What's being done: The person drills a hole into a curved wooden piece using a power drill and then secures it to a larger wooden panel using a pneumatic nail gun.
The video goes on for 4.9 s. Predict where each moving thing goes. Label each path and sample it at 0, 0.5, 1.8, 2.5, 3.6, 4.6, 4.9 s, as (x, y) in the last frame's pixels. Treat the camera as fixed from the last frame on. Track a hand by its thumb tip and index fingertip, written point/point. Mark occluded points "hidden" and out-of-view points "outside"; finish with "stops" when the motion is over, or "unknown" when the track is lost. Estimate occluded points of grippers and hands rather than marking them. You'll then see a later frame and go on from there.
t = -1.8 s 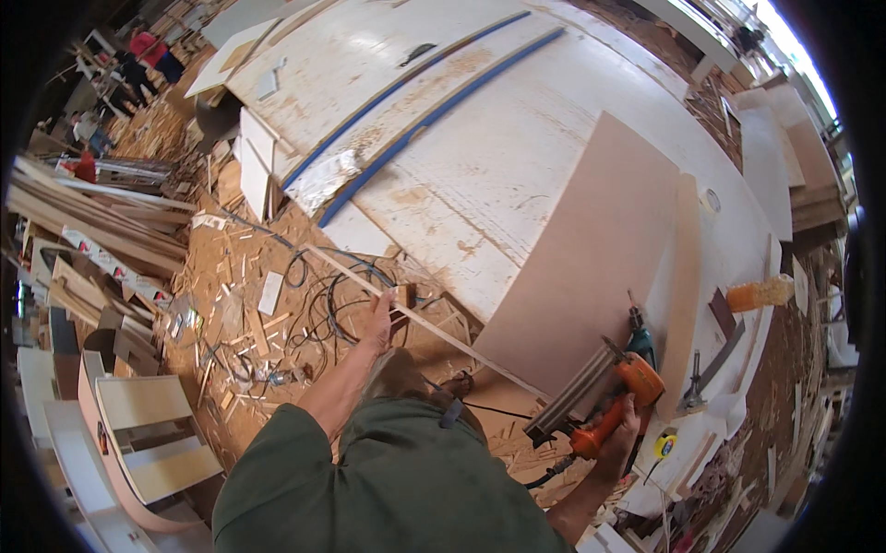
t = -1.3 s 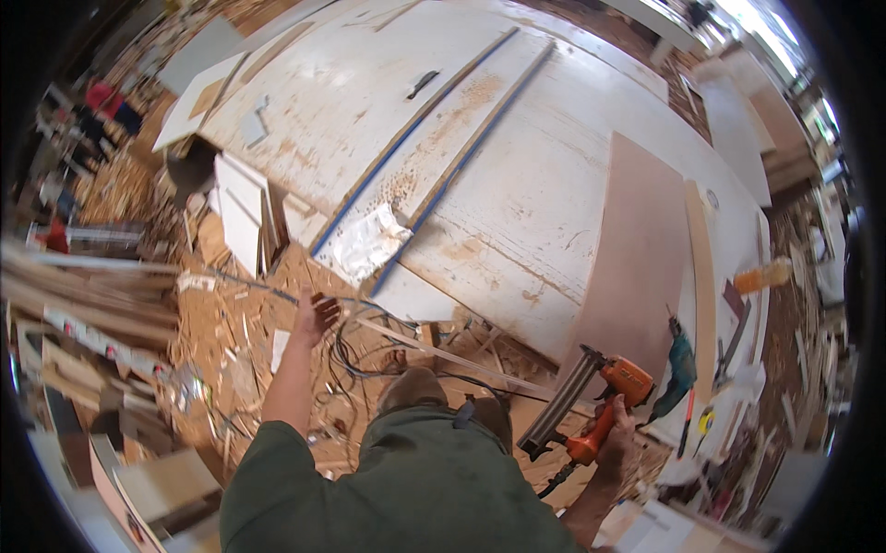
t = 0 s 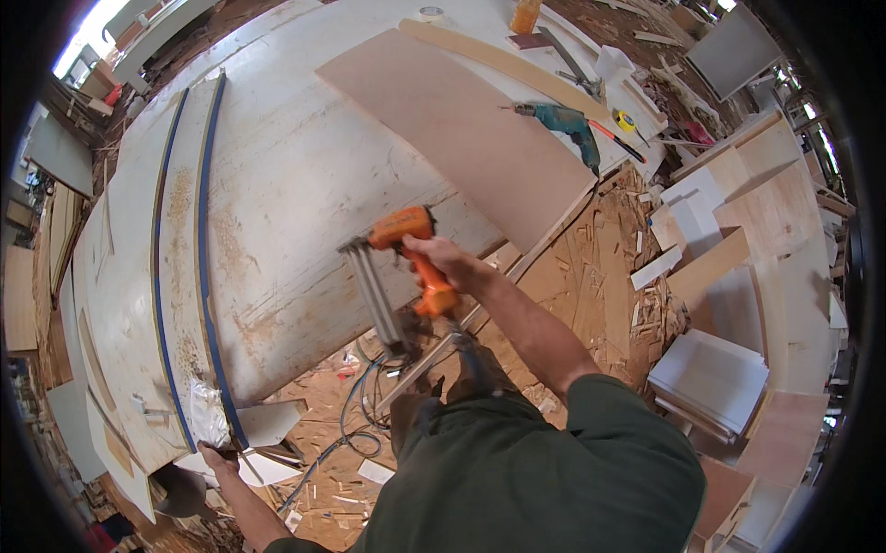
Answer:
orange pneumatic nail gun: (410, 265) (344, 245) (348, 254) stops
long wooden piece with a curved end: (509, 281) (509, 281) (454, 281) (491, 267) (500, 265) stops
wide plywood panel: (464, 138) (464, 138) (481, 130) (490, 128) stops
left hand: (198, 438)/(209, 426) (205, 448)/(216, 435) (336, 353)/(349, 354) (321, 347)/(339, 348) (541, 348)/(533, 348) (676, 471)/(669, 463) (671, 471)/(672, 455)
right hand: (406, 234)/(406, 252) (380, 229)/(407, 219) (542, 210)/(534, 211) (501, 408)/(519, 410) (613, 486)/(616, 492) (671, 490)/(680, 493) (680, 490)/(691, 495)

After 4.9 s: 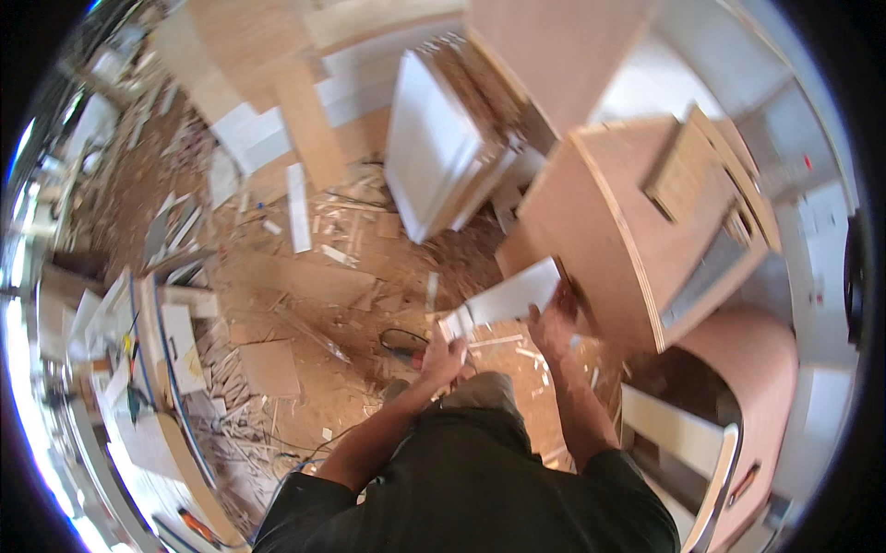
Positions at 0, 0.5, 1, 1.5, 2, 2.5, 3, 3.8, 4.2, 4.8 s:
orange pneumatic nail gun: (197, 525) (197, 525) (197, 525) (197, 525) (197, 525) (197, 525) (197, 525) (188, 522) (207, 544) (232, 548)
long wooden piece with a curved end: (194, 470) (194, 470) (194, 470) (194, 470) (194, 470) (194, 470) (194, 470) (194, 470) (194, 470) (218, 489)
narrow plywood panel with one white face: (512, 307) (530, 358) (499, 374) (296, 364) (205, 508) (180, 495) (194, 538) (211, 542) stops
thin cream-white laminated strip: (498, 299) (483, 308) (540, 247) stops
left hand: (461, 339)/(441, 323) (493, 314)/(465, 305) (458, 347)/(453, 330) (278, 382)/(304, 356) (205, 493)/(190, 475) (202, 506)/(207, 494) (217, 546)/(224, 543) outside/(233, 552) (228, 550)/(229, 552) (249, 548)/(245, 548)
right hand: (536, 300)/(564, 276) (561, 384)/(575, 377) (535, 393)/(552, 387) (435, 376)/(434, 343) (312, 525)/(265, 498) (212, 492)/(213, 480) (208, 524)/(205, 515) (199, 518)/(194, 507) (223, 536)/(213, 524) (249, 542)/(240, 530)

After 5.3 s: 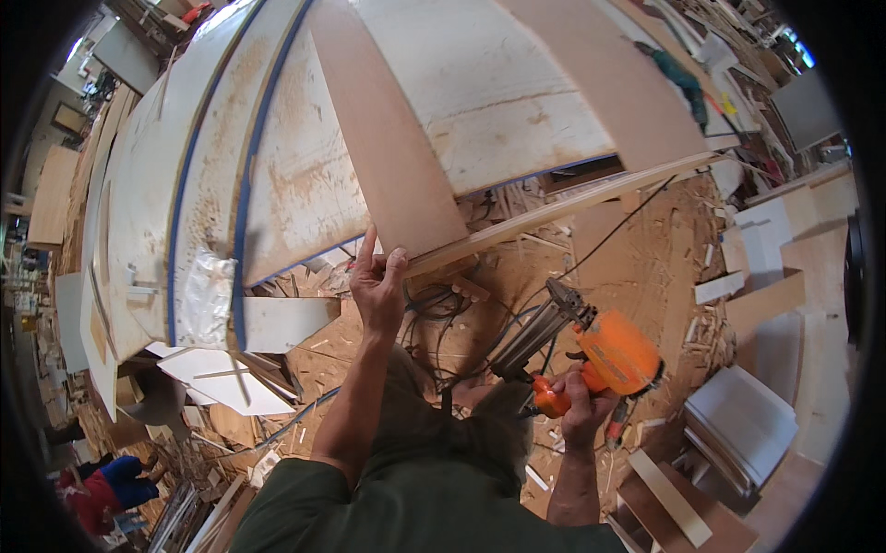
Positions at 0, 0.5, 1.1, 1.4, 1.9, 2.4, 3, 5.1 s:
orange pneumatic nail gun: (588, 357) (513, 318) (475, 326) (463, 333) (474, 300) (471, 303) (472, 304) (440, 330)
long wooden piece with a curved end: (554, 212) (502, 195) (547, 192) (545, 188) (537, 190) (541, 190) (544, 189) (559, 189)
narrow plywood panel with one white face: (385, 138) (404, 204) (389, 198) (370, 197) (374, 201) (370, 207) stops
left hand: (398, 256)/(372, 229) (405, 270)/(379, 227) (402, 232)/(413, 230) (394, 239)/(400, 229) (404, 251)/(400, 242) (406, 258)/(402, 246) stops
right hand: (574, 374)/(574, 372) (508, 313)/(509, 309) (471, 318)/(481, 308) (473, 321)/(481, 312) (468, 302)/(476, 293) (473, 302)/(477, 297) (476, 303)/(480, 297) (460, 325)/(467, 310)

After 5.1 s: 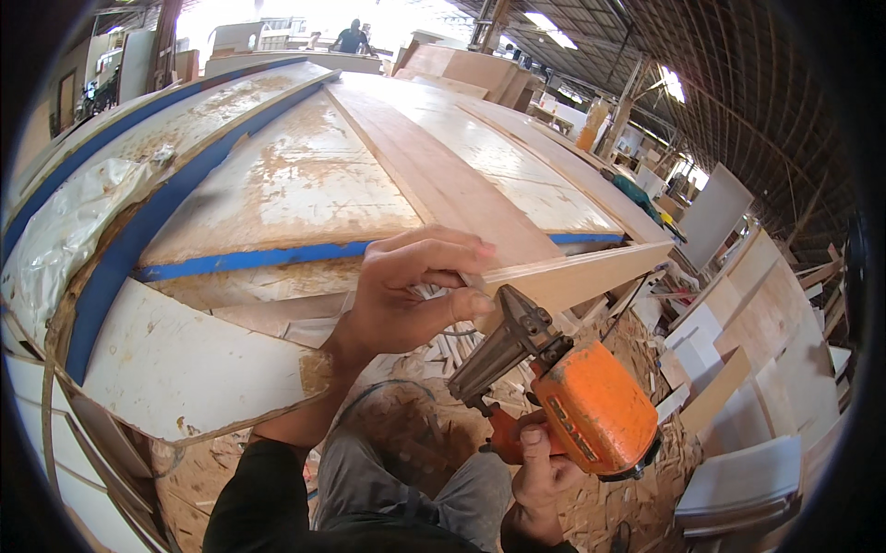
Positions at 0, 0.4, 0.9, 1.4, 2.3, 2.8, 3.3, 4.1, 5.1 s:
orange pneumatic nail gun: (568, 391) (567, 392) (566, 396) (567, 398) (565, 400) (575, 408) (588, 421) (569, 374) (553, 402)
long wooden piece with a curved end: (581, 276) (581, 277) (580, 279) (579, 276) (581, 277) (584, 278) (583, 283) (602, 282) (588, 281)
narrow plywood panel with one white face: (446, 187) (451, 186) (452, 182) (452, 180) (458, 179) (460, 179) (465, 190) (495, 192) (502, 197)
left hand: (481, 304)/(484, 261) (484, 301)/(482, 265) (480, 294)/(481, 265) (480, 291)/(480, 265) (481, 291)/(479, 262) (481, 293)/(477, 261) (473, 302)/(460, 269) (502, 286)/(497, 243) (509, 323)/(476, 256)
right hand: (523, 436)/(532, 409) (524, 431)/(535, 418) (520, 433)/(535, 409) (516, 436)/(531, 417) (510, 443)/(531, 424) (518, 443)/(542, 424) (549, 451)/(564, 434) (535, 419)/(532, 408) (526, 438)/(525, 427)

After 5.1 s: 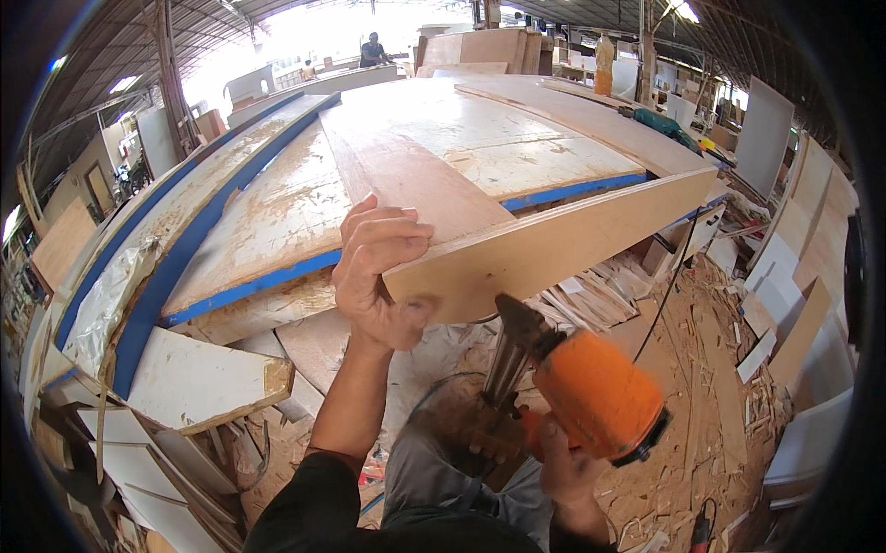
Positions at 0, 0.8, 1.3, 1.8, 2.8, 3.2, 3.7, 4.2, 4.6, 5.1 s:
orange pneumatic nail gun: (579, 387) (545, 404) (604, 368) (590, 351) (586, 361) (556, 377) (558, 375) (550, 389) (533, 392) (545, 381)
long wooden piece with a curved end: (554, 243) (560, 242) (568, 236) (565, 229) (568, 232) (565, 235) (560, 239) stops
left hand: (443, 313)/(417, 246) (417, 279)/(418, 247) (414, 281)/(409, 247) (414, 251)/(408, 221) (418, 249)/(406, 224) (421, 247)/(409, 222) (421, 247)/(408, 223) (372, 246)/(389, 212) stops
right hand: (547, 430)/(547, 417) (512, 441)/(513, 423) (562, 410)/(563, 401) (549, 399)/(546, 399) (531, 405)/(535, 389) (515, 428)/(512, 411) (502, 426)/(500, 406) (501, 429)/(502, 408) (485, 432)/(480, 406) (496, 428)/(497, 415)

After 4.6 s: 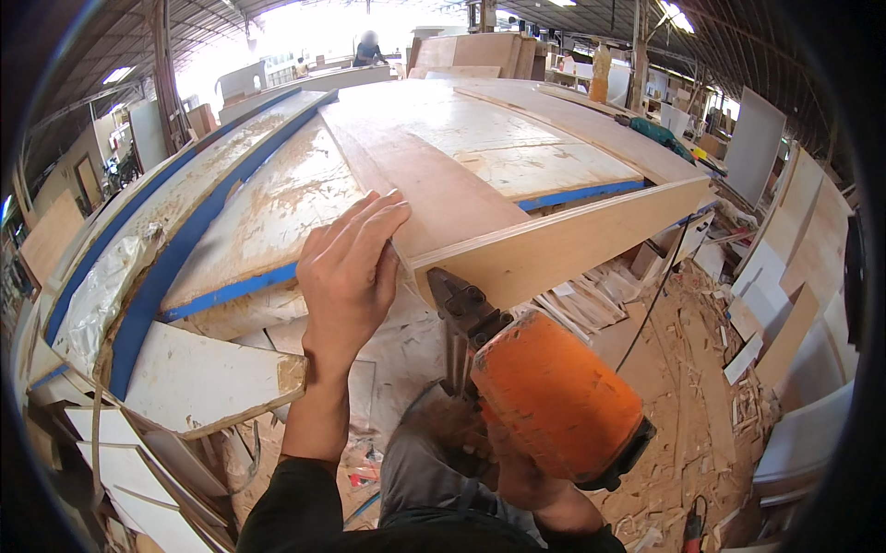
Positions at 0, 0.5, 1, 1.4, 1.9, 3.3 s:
orange pneumatic nail gun: (540, 387) (553, 375) (594, 379) (578, 351) (566, 349) (721, 429)
long wooden piece with a curved end: (565, 242) (566, 239) (573, 242) (586, 238) (580, 235) (615, 249)
narrow plywood panel with one white face: (426, 180) (425, 179) (431, 177) (430, 173) (428, 178) (383, 159)
left hand: (380, 243)/(402, 208) (378, 242)/(401, 208) (391, 253)/(403, 219) (439, 271)/(426, 242) (435, 269)/(400, 249) (377, 313)/(360, 306)
right hand: (494, 427)/(488, 402) (507, 422)/(507, 409) (535, 423)/(536, 400) (537, 403)/(531, 405) (525, 399)/(521, 397) (728, 423)/(728, 427)

